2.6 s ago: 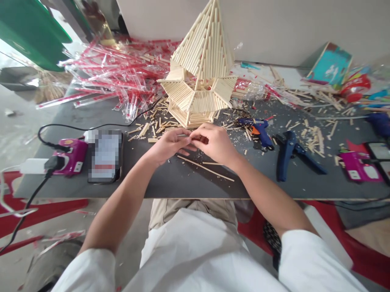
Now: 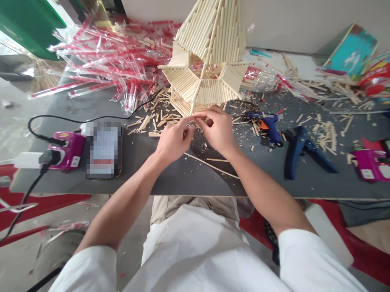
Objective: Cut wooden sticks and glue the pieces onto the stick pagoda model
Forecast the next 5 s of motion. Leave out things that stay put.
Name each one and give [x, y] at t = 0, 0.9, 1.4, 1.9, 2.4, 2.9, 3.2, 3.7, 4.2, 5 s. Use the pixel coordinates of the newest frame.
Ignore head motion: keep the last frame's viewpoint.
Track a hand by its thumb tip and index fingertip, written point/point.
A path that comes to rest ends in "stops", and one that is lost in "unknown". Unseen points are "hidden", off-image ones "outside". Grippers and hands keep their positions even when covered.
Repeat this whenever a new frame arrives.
left hand: [193, 128]/[196, 117] [191, 129]/[194, 116] [191, 129]/[194, 116] [191, 130]/[194, 116] [188, 127]/[188, 114] [191, 127]/[192, 113] [190, 127]/[191, 115] [190, 122]/[187, 115] [193, 117]/[190, 109] [190, 119]/[189, 113]
right hand: [194, 118]/[192, 116] [194, 117]/[192, 115] [196, 118]/[193, 115] [194, 116]/[192, 115] [196, 118]/[193, 115] [195, 116]/[193, 115] [194, 117]/[193, 115] [236, 112]/[235, 113] [225, 117]/[224, 110] [205, 124]/[201, 119]

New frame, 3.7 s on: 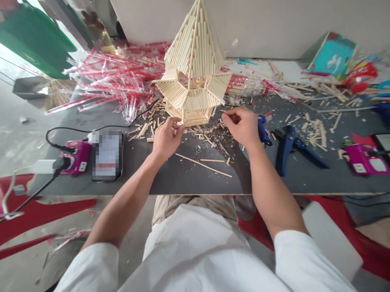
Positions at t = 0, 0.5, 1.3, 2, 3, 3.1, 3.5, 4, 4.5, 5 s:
wooden stick pagoda model: [193, 68] [193, 69] [192, 70] [192, 68] [192, 67] [192, 63] [187, 52] [187, 45] stops
left hand: [183, 127]/[181, 121] [186, 123]/[183, 116] [183, 125]/[183, 119] [184, 125]/[185, 121] [186, 122]/[186, 120] [187, 121]/[187, 118] [182, 104]/[184, 105] [179, 75]/[181, 77] [181, 81]/[180, 82] [177, 91]/[179, 88]
right hand: [223, 116]/[223, 117] [215, 121]/[213, 115] [195, 128]/[192, 123] [191, 129]/[183, 120] [212, 118]/[212, 119] [213, 116]/[213, 118] [217, 113]/[217, 111] [209, 121]/[208, 119] [213, 113]/[214, 110] [205, 90]/[209, 100]

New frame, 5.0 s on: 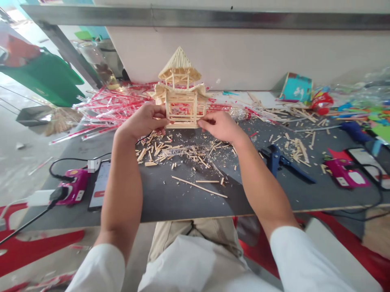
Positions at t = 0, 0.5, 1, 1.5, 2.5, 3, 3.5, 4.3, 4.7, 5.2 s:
wooden stick pagoda model: [181, 91] [181, 94] [197, 96] [203, 97] stops
long wooden stick: [199, 187] [199, 187] [199, 187] [199, 187] [199, 187] [199, 187] [198, 187] [247, 90] [237, 62] [204, 64]
left hand: [172, 124]/[174, 121] [171, 130]/[174, 124] [182, 128]/[186, 123] [193, 117]/[196, 116] [184, 132]/[180, 123] [183, 139]/[175, 145] [173, 141]/[162, 146] [192, 135]/[194, 145] [188, 121]/[187, 125] [186, 116]/[189, 110]
right hand: [195, 122]/[200, 129] [190, 135]/[192, 136] [202, 136]/[211, 141] [215, 123]/[224, 131] unknown

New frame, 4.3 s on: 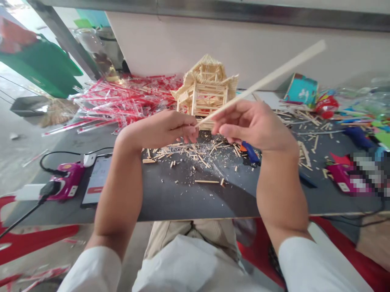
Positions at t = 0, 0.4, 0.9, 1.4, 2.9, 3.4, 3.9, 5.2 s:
long wooden stick: [259, 84] [250, 52] [212, 54] [204, 54] [204, 60] [208, 64] [273, 116] [248, 140]
left hand: [195, 132]/[196, 142] [191, 116]/[190, 121] [189, 111]/[192, 105] [194, 113]/[194, 106] [194, 113]/[194, 105] [196, 113]/[194, 104] [221, 150]/[218, 166] [213, 169]/[206, 176]
right hand: [216, 130]/[212, 120] [197, 98]/[203, 101] [184, 92]/[195, 95] [193, 103]/[195, 99] [198, 106]/[198, 104] [198, 107]/[199, 103] [219, 153]/[229, 144] [211, 169]/[216, 165]

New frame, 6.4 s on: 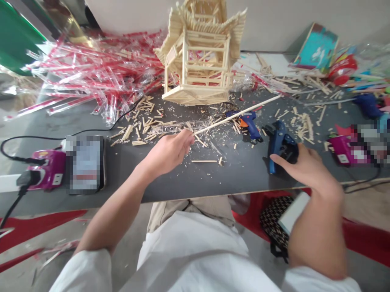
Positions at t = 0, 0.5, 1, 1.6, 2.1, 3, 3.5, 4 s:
long wooden stick: [238, 114] [234, 120] [235, 121] [222, 111] [231, 121] [228, 123] [228, 123] [225, 122]
blue cutting pliers: [284, 145] [282, 147] [259, 167] [217, 155] [212, 153] [209, 153] stops

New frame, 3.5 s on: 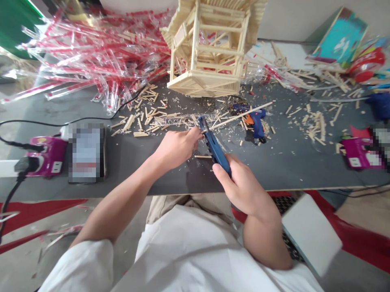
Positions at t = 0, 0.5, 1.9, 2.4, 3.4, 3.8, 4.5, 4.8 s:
long wooden stick: [238, 117] [234, 116] [226, 121] [226, 121] [230, 112] [221, 114] [233, 116] [231, 112]
blue cutting pliers: [214, 148] [213, 147] [206, 151] [251, 156] [284, 161] [295, 162] stops
left hand: [192, 141]/[196, 142] [191, 141]/[196, 141] [189, 144]/[179, 153] [188, 131]/[187, 135] [205, 108]/[207, 111] [196, 116]/[196, 118] [187, 126]/[188, 127] [185, 121]/[189, 119]
right hand: [215, 163]/[210, 159] [213, 162]/[211, 162] [211, 159]/[216, 174] [245, 168]/[251, 160] [275, 169]/[297, 151] [285, 158]/[306, 140] [206, 122]/[198, 124] [213, 117]/[202, 119]

